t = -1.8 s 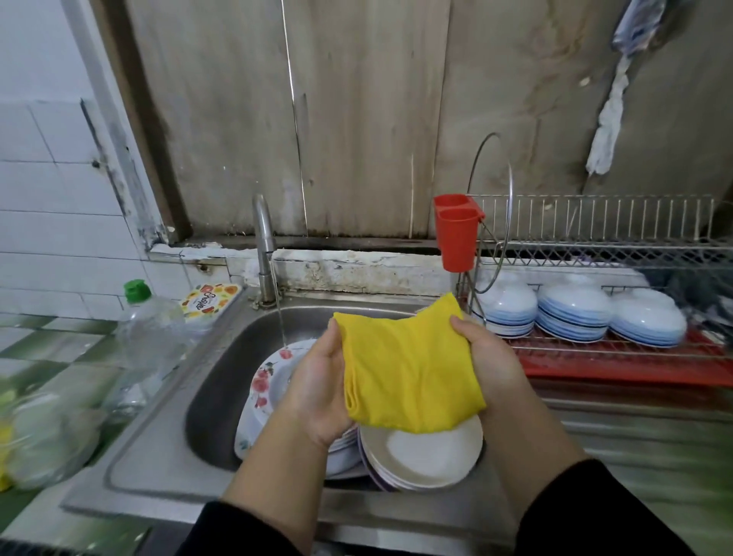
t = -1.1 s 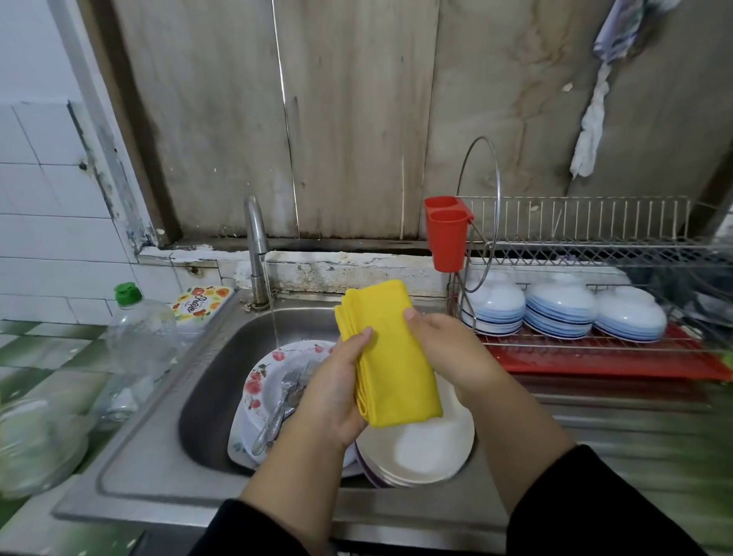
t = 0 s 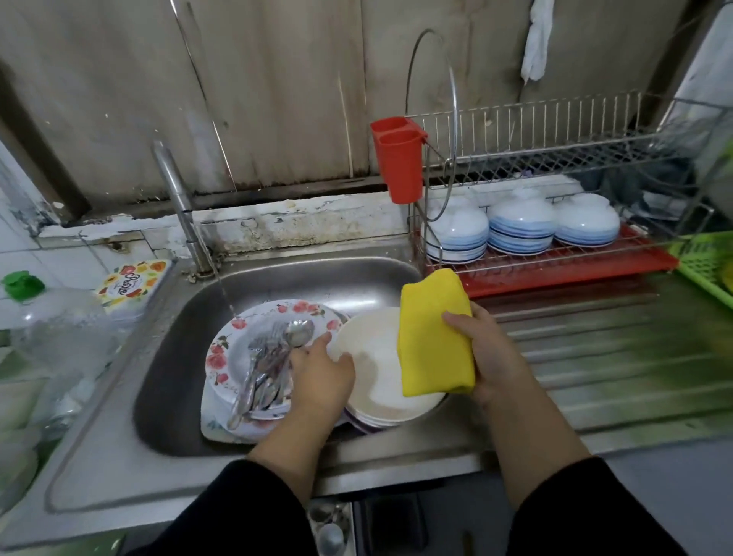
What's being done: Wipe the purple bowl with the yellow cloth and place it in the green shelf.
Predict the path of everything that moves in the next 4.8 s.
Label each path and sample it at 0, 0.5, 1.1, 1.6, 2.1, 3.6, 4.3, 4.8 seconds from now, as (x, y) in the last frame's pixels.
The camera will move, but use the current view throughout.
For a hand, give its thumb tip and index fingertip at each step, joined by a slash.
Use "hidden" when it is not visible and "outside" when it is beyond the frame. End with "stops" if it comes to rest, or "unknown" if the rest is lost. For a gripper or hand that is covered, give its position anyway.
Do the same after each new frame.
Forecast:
yellow cloth: (435, 335) (430, 365) (425, 364) (423, 364) (430, 344) (266, 139) (320, 152) (353, 145)
white bowl: (381, 367) (378, 363) (379, 362) (376, 355) (373, 327) (319, 175) (285, 92) (324, 71)
left hand: (342, 351)/(325, 328) (329, 363)/(334, 357) (327, 360)/(335, 342) (332, 349)/(331, 321) (359, 301)/(327, 270) (196, 95)/(270, 124) outside/(210, 9) outside
right hand: (438, 313)/(439, 300) (442, 347)/(447, 327) (442, 349)/(444, 331) (438, 349)/(442, 334) (442, 337)/(451, 318) (275, 182)/(262, 162) (364, 194)/(336, 174) (411, 224)/(329, 170)

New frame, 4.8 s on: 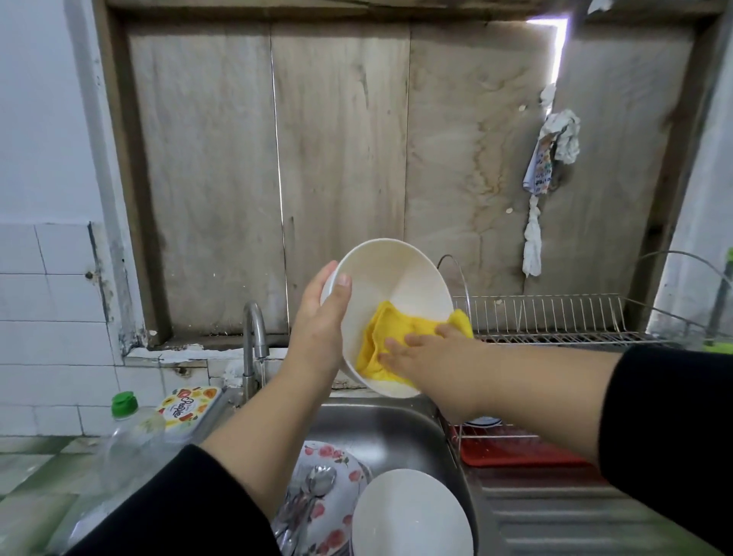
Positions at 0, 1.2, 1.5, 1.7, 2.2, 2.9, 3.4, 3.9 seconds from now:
yellow cloth: (399, 336) (396, 349) (399, 336) (394, 345) (401, 336) (394, 335) (436, 408) (414, 413)
white bowl: (393, 316) (394, 311) (403, 292) (396, 305) (403, 284) (396, 281) (382, 379) (325, 406)
left hand: (353, 271)/(346, 254) (348, 270)/(362, 285) (377, 267)/(357, 274) (356, 265)/(368, 274) (392, 277)/(367, 276) (377, 268)/(365, 280) (308, 390)/(352, 397) (256, 388)/(279, 381)
right hand: (437, 398)/(379, 349) (414, 365)/(387, 358) (398, 376)/(372, 350) (421, 365)/(376, 349) (389, 361)/(371, 337) (373, 358)/(354, 326) (430, 347)/(396, 346) (412, 382)/(400, 379)

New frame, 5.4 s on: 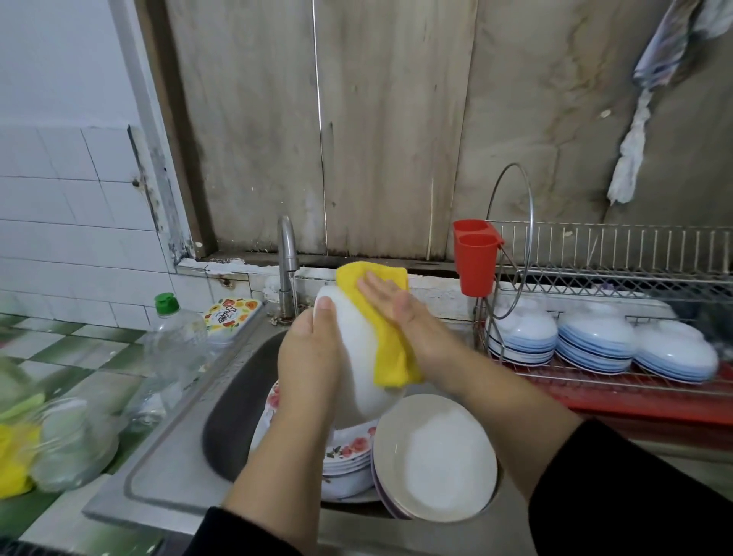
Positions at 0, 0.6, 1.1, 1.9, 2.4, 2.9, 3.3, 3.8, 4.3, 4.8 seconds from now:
yellow cloth: (384, 323) (390, 310) (403, 360) (389, 324) (455, 309) (359, 306) (353, 299) (377, 327) (520, 330) outside
white bowl: (357, 358) (370, 355) (353, 313) (356, 314) (395, 340) (350, 329) (352, 334) (427, 365) (617, 346) outside
left hand: (315, 294)/(337, 316) (330, 283)/(351, 315) (302, 283)/(327, 284) (337, 293)/(397, 285) (350, 295)/(393, 303) (306, 275)/(381, 275) (332, 279)/(358, 282) (342, 308)/(370, 305) (482, 305)/(507, 310) outside/(717, 150)
right hand: (387, 301)/(353, 267) (373, 279)/(351, 262) (412, 310)/(379, 309) (376, 322)/(366, 286) (422, 287)/(423, 295) (354, 316)/(332, 288) (361, 350)/(385, 251) (405, 411)/(436, 277) (598, 426)/(615, 274) outside

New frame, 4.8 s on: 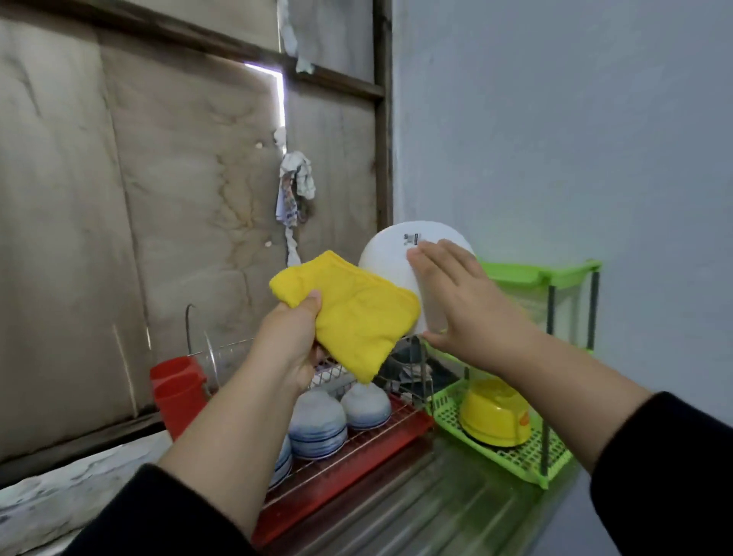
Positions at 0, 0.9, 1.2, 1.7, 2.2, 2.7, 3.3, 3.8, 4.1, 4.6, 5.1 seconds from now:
yellow cloth: (349, 312) (437, 251) (436, 253) (412, 275) (311, 429) outside outside outside outside outside outside
white bowl: (412, 266) (504, 243) (507, 245) (502, 254) (502, 254) hidden hidden hidden hidden hidden hidden
left hand: (316, 285)/(315, 283) (417, 230)/(414, 225) (418, 233)/(411, 229) (393, 251)/(392, 248) (288, 375)/(287, 372) outside outside outside outside outside outside
right hand: (435, 351)/(424, 262) (468, 271)/(471, 236) (483, 261)/(470, 227) (449, 274)/(442, 255) (318, 426)/(301, 416) outside outside outside outside outside outside

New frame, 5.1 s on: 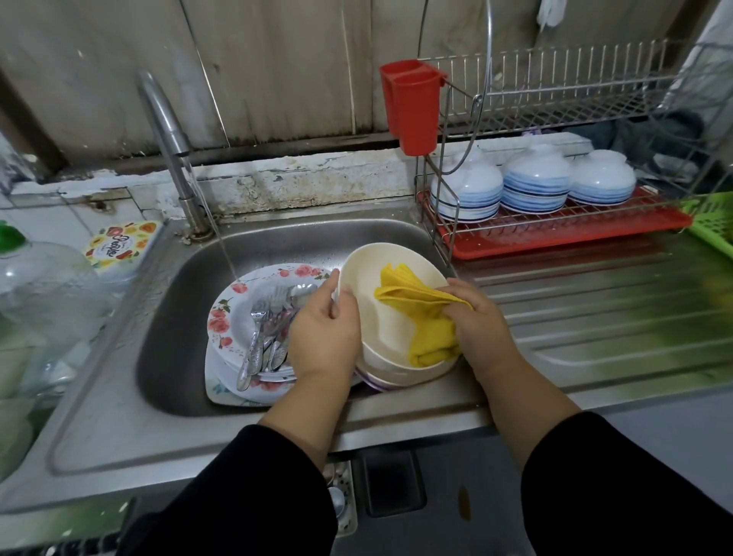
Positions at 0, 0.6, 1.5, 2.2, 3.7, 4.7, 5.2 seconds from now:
yellow cloth: (421, 312) (415, 252) (332, 240) (337, 242) (348, 210) (332, 166) (333, 169)
cream white bowl: (395, 312) (385, 254) (351, 222) (355, 216) (358, 145) (336, 114) (343, 95)
left hand: (342, 285)/(338, 265) (358, 222)/(374, 233) (278, 190)/(290, 184) (277, 170)/(297, 157) (263, 25)/(291, 96) (260, 31)/(272, 64) (304, 41)/(267, 81)
right hand: (442, 304)/(425, 287) (435, 245)/(423, 244) (347, 247)/(328, 239) (359, 234)/(342, 226) (339, 220)/(312, 216) (351, 182)/(309, 172) (330, 173)/(306, 176)

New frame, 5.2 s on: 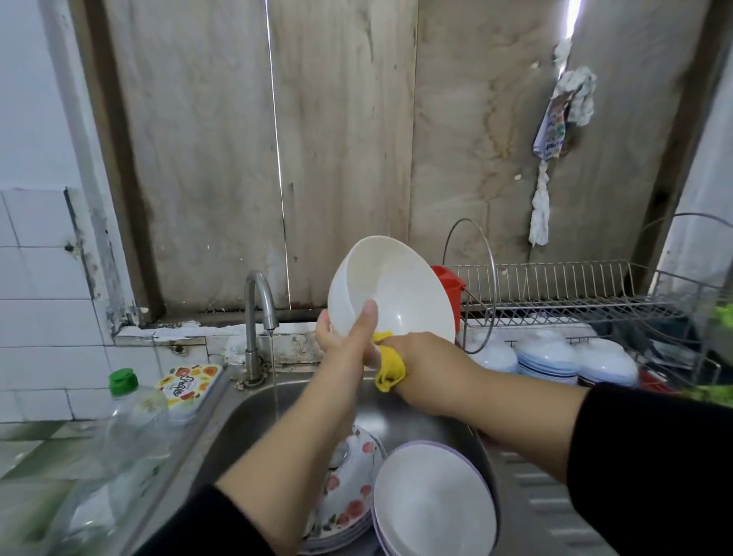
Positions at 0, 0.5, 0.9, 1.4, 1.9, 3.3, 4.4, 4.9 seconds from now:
yellow cloth: (388, 362) (399, 382) (430, 407) (398, 374) (363, 381) (410, 378) (402, 388) (359, 374)
cream white bowl: (392, 298) (373, 332) (371, 379) (322, 410) (327, 424) (340, 402) (334, 379) (366, 431)
left hand: (383, 297)/(349, 300) (311, 314)/(361, 311) (294, 396)/(341, 399) (250, 381)/(274, 382) (269, 378)/(294, 384) (273, 356)/(309, 352) (261, 377)/(310, 351) (307, 365)/(343, 372)
right hand: (387, 366)/(368, 364) (355, 382)/(368, 379) (436, 359)/(383, 343) (382, 349)/(375, 347) (346, 376)/(333, 347) (389, 333)/(366, 346) (401, 342)/(377, 343) (324, 345)/(325, 356)

